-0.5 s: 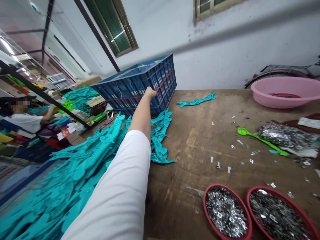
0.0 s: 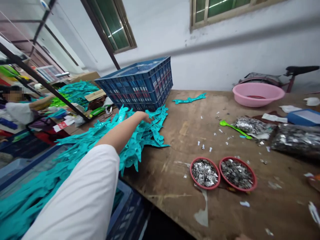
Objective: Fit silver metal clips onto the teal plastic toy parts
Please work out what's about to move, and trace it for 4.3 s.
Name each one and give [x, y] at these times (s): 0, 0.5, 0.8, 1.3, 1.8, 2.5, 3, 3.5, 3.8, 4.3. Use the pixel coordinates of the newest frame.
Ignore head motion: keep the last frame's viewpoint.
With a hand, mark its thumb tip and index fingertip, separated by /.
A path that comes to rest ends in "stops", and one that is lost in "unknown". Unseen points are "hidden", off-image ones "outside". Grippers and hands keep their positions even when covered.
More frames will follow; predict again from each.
teal plastic toy part: hidden hidden hidden [204, 179] [201, 217] [206, 218] [204, 219] [205, 219] [203, 213] [202, 208]

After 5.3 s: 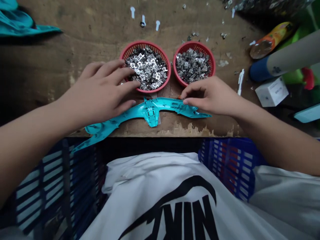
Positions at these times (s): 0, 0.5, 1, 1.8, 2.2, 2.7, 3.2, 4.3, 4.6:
teal plastic toy part: [151, 110] [151, 110] [151, 110] [151, 113] [149, 120] [150, 113] [150, 121] [147, 115] [146, 116]
left hand: [133, 98]/[139, 85] [136, 98]/[141, 84] [135, 94]/[144, 90] [132, 74]/[130, 69] [161, 114]/[157, 112] [179, 137]/[157, 120] [160, 115]/[148, 107] [128, 79]/[136, 77] [126, 80]/[127, 70]
right hand: [177, 103]/[179, 103] [175, 102]/[174, 105] [178, 103]/[173, 106] [177, 111]/[177, 116] [165, 117]/[153, 110] [162, 129]/[150, 128] [172, 102]/[162, 105] [172, 120]/[168, 122] [171, 122]/[170, 124]

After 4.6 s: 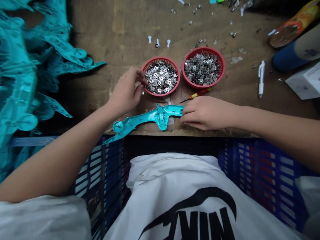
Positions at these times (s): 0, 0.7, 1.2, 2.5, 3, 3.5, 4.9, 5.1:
left hand: [145, 88]/[145, 81] [148, 91]/[155, 89] [151, 93]/[157, 89] [175, 127]/[180, 116] [170, 132]/[182, 124] [169, 127]/[179, 118] [165, 135]/[177, 117] [174, 141]/[181, 112]
right hand: [184, 120]/[183, 124] [183, 123]/[187, 125] [181, 124]/[189, 126] [184, 104]/[182, 106] [182, 116]/[181, 120] unknown

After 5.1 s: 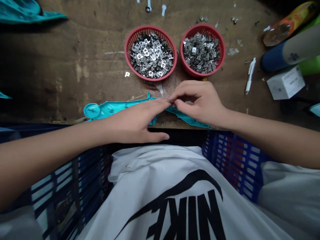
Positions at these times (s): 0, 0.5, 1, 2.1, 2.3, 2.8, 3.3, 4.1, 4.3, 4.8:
small red and yellow screwdriver: [197, 85] [197, 85] [197, 85] [190, 98] [190, 99] [185, 100] [181, 100] [184, 90] [185, 91] hidden
left hand: [165, 134]/[173, 102] [161, 127]/[174, 105] [157, 123]/[171, 109] [158, 115]/[170, 95] [158, 116]/[171, 95] [157, 115]/[171, 96] [156, 115]/[172, 96] [156, 112]/[171, 97] [156, 113]/[171, 97] [156, 113]/[170, 95]
right hand: [174, 101]/[165, 103] [176, 99]/[165, 101] [174, 104]/[169, 110] [190, 98]/[190, 99] [188, 99]/[189, 102] [191, 101]/[186, 103] [184, 101]/[181, 104] [178, 89]/[170, 78] [173, 98]/[170, 81] [183, 103]/[173, 99]

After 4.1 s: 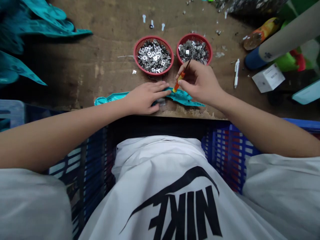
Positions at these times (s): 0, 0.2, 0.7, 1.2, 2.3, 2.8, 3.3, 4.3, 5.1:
teal plastic toy part: [155, 97] [154, 96] [154, 95] [156, 95] [155, 94] [238, 9] [220, 35] stops
teal plastic toy part: hidden hidden hidden hidden hidden hidden hidden [143, 90] [154, 95]
small red and yellow screwdriver: [180, 79] [181, 80] hidden hidden [202, 80] stops
left hand: [157, 104]/[171, 92] [157, 105]/[170, 92] [157, 105]/[169, 90] [158, 104]/[168, 88] [153, 101]/[163, 90] [7, 19]/outside unknown
right hand: [176, 80]/[169, 73] [171, 88]/[169, 76] [180, 94]/[172, 93] [180, 99]/[176, 97] [173, 106]/[169, 90] [232, 39]/[261, 11] [222, 46]/[226, 34] [176, 107]/[166, 76] [193, 58]/[193, 61]

